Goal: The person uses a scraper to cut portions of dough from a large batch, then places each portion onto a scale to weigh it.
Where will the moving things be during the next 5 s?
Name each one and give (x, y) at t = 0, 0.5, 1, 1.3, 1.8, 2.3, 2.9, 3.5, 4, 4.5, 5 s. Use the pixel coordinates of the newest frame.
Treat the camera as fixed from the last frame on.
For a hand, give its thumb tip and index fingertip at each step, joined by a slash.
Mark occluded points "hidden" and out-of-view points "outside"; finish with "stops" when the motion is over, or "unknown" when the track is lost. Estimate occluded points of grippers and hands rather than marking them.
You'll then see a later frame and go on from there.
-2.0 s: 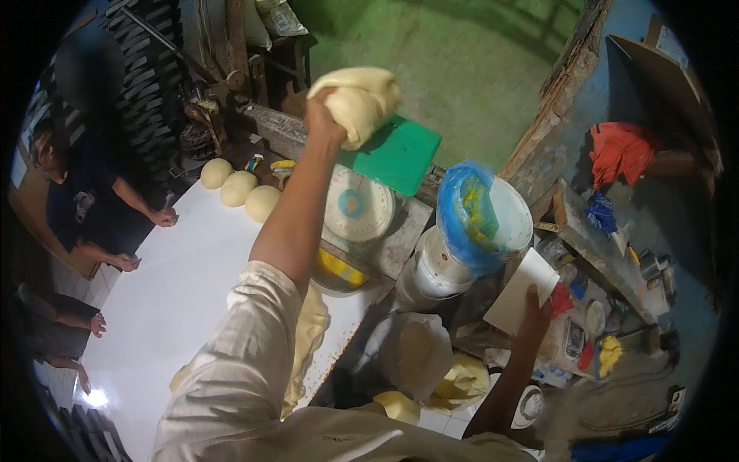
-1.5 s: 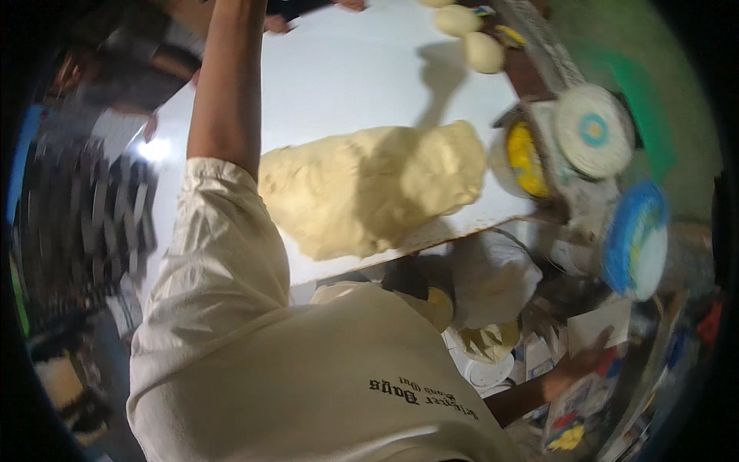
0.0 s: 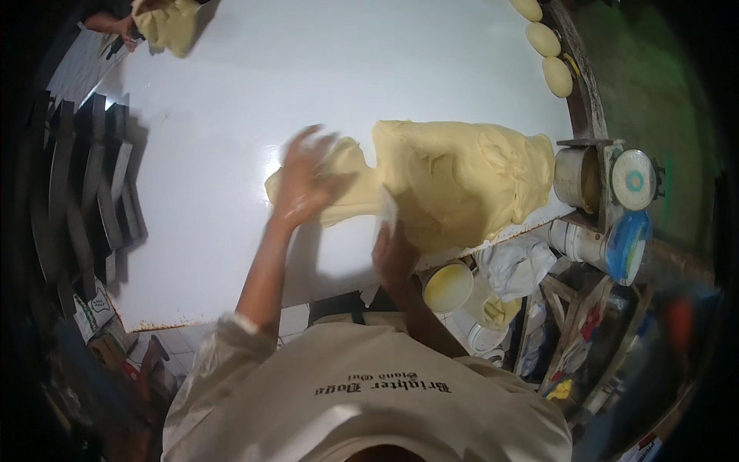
white dough scraper: (387, 213) (398, 108) (522, 266) (564, 272) (552, 297) (564, 284) (550, 264) (639, 269) (684, 183) (694, 227) (538, 274)
pale dough portion: (327, 182) (327, 186) (363, 192) (674, 169) (672, 184) (670, 183) (670, 183) (670, 183) (677, 172) (584, 87) (397, 26)
left hand: (333, 181)/(319, 147) (347, 212)/(337, 176) (388, 190)/(382, 170) (665, 159)/(682, 141) (666, 181)/(676, 174) unknown
right hand: (388, 209)/(400, 199) (394, 126)/(401, 124) (530, 265)/(527, 260) (571, 275)/(569, 269) (558, 300)/(554, 300) (574, 286)/(566, 283) (558, 266)/(551, 262) (645, 270)/(641, 263) (687, 176)/(684, 170) (696, 240)/(693, 234) (550, 274)/(542, 273)

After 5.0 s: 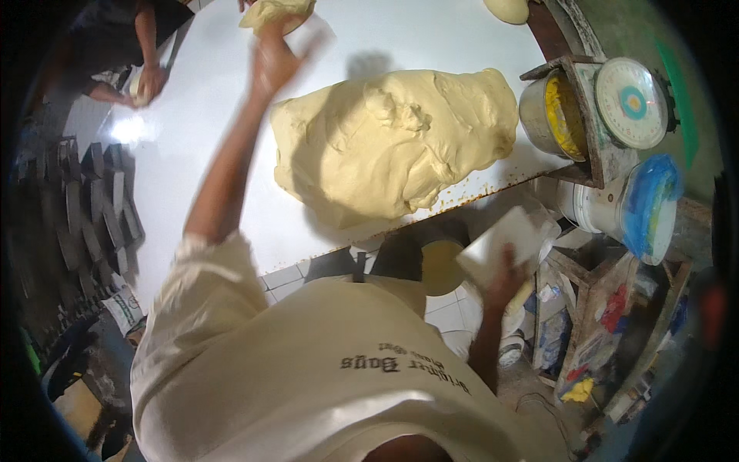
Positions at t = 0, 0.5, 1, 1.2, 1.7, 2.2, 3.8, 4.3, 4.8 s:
white dough scraper: (500, 247) (380, 217) (299, 168) (330, 205) (274, 167) (316, 169) (541, 245) (562, 242) (662, 251)
pale dough portion: hidden hidden (234, 198) (233, 189) (247, 195) (220, 212) (220, 212) hidden hidden
left hand: (334, 50)/(307, 18) (356, 223)/(359, 212) (217, 233)/(189, 215) (287, 210)/(257, 166) (284, 217)/(271, 209) (227, 227)/(194, 211) unknown
right hand: (512, 247)/(511, 246) (377, 222)/(379, 213) (303, 179)/(312, 172) (328, 212)/(339, 203) (281, 177)/(285, 174) (312, 174)/(323, 166) (546, 246)/(548, 244) (570, 244)/(563, 239) (667, 254)/(663, 249)

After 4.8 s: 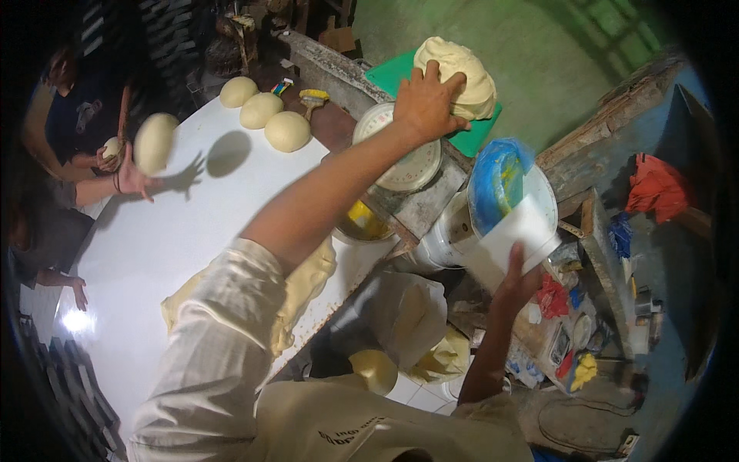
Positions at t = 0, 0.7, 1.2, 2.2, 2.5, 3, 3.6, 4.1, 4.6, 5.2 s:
white dough scraper: (512, 244) (430, 85) (446, 83) (519, 260) (534, 144) (448, 49) (409, 217) (231, 363) (182, 315) (183, 331)
pale dough portion: (457, 76) (429, 51) (429, 51) (429, 51) (429, 51) (415, 61) (83, 264) (63, 304) stops
pale dough portion: hidden hidden hidden hidden hidden hidden hidden hidden (185, 364) (164, 367)
small dough scrap: hidden (423, 100) (377, 84) (198, 329) hidden hidden hidden hidden hidden hidden
left hand: (460, 116)/(456, 85) (421, 106)/(418, 96) (347, 87)/(338, 69) (204, 326)/(184, 321) (252, 199)/(239, 179) (390, 34)/(385, 33) (53, 278)/(62, 260) (205, 338)/(193, 303) (199, 389)/(188, 383) (137, 368)/(125, 360)
right hand: (515, 244)/(516, 238) (423, 78)/(431, 71) (420, 72)/(429, 63) (529, 252)/(533, 251) (543, 135)/(535, 139) (438, 36)/(435, 37) (423, 208)/(436, 194) (227, 372)/(237, 363) (189, 324)/(195, 325) (184, 339)/(189, 334)

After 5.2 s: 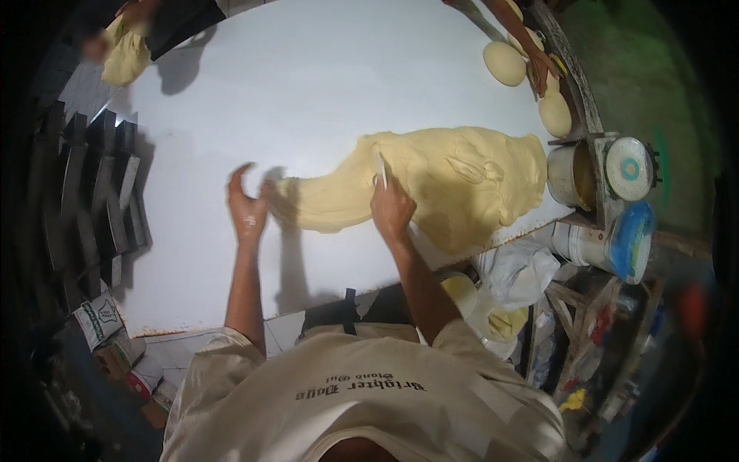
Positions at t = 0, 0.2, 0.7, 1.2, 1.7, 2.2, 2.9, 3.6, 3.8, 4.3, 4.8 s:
white dough scraper: (381, 170) (351, 114) (442, 170) (560, 258) (569, 288) (572, 289) (573, 270) (613, 268) (669, 242) (656, 148) (704, 229)
pale dough portion: (321, 199) (318, 197) (324, 194) (630, 114) (685, 175) (675, 181) stops
left hand: (272, 184)/(249, 166) (366, 206)/(344, 161) (351, 212)/(348, 189) (639, 140)/(623, 83) (690, 177)/(688, 149) unknown
right hand: (379, 179)/(385, 178) (355, 120)/(360, 121) (444, 168)/(450, 160) (565, 257)/(562, 253) (577, 291)/(569, 291) (581, 290)/(572, 291) (580, 269)/(576, 267) (620, 267)/(616, 266) (674, 240)/(670, 238) (663, 133)/(663, 132) (710, 232)/(707, 223)

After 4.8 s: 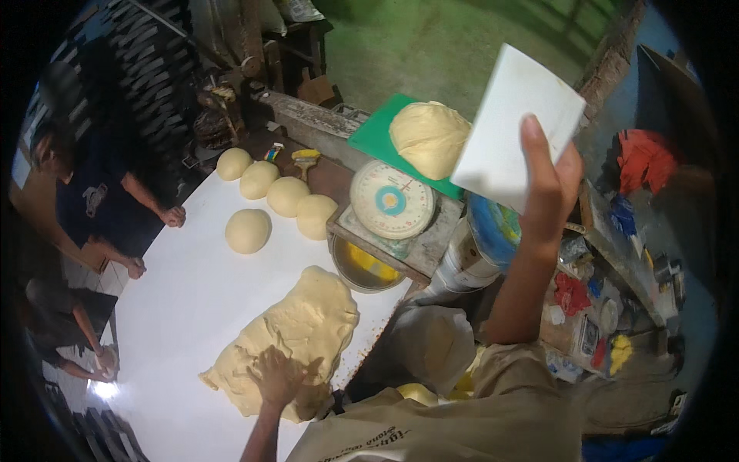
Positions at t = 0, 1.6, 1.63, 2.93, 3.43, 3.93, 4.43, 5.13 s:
white dough scraper: (517, 129) (441, 349) (436, 362) (257, 395) (235, 394) (205, 369) (326, 384) (440, 333)
pale dough portion: (431, 139) (121, 316) (138, 325) (127, 266) stops
pale dough portion: hidden hidden hidden (190, 403) (204, 386) (201, 440) (120, 326) (428, 126)
left hand: (296, 373)/(278, 353) (137, 291)/(123, 287) (153, 306)/(140, 300) (214, 415)/(184, 398) (233, 387)/(222, 378) (191, 445)/(191, 441) (132, 355)/(108, 322) (461, 115)/(464, 83)
right hand: (527, 118)/(516, 109) (451, 349)/(460, 334) (439, 359)/(449, 344) (255, 401)/(263, 389) (235, 398)/(239, 387) (200, 371)/(210, 361) (323, 381)/(329, 373) (450, 330)/(450, 326)

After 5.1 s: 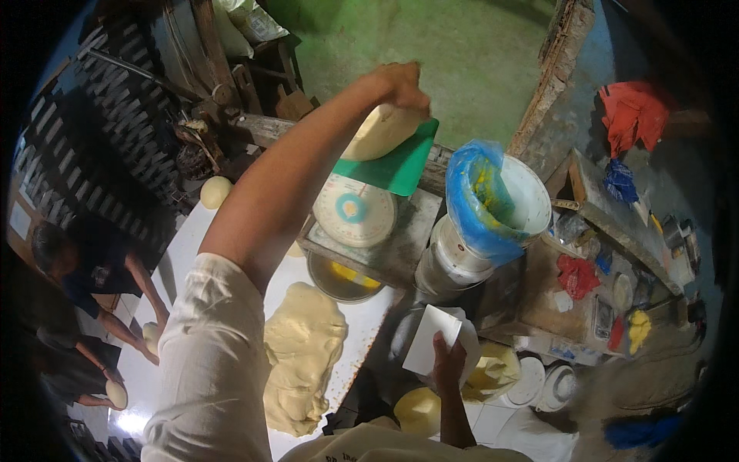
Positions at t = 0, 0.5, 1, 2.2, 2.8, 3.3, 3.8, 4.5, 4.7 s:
white dough scraper: (433, 341) (447, 336) (394, 354) (405, 438) (455, 351) (478, 123) (362, 74) (435, 199) (398, 317)
pale dough portion: (383, 127) (391, 129) (391, 129) (391, 129) (391, 129) (391, 129) (342, 113) (112, 349) (149, 397)
left hand: (424, 109)/(424, 75) (291, 105)/(283, 95) (294, 374)/(276, 354) (288, 372)/(273, 352) (264, 385)/(258, 373) (399, 177)/(364, 108) (342, 136)/(316, 107) (93, 346)/(95, 334) (154, 367)/(149, 363)
right hand: (442, 336)/(445, 332) (453, 331)/(456, 323) (393, 349)/(399, 343) (403, 436)/(415, 426) (456, 344)/(467, 342) (473, 113)/(471, 118) (351, 73)/(351, 80) (436, 198)/(433, 190) (394, 312)/(400, 302)

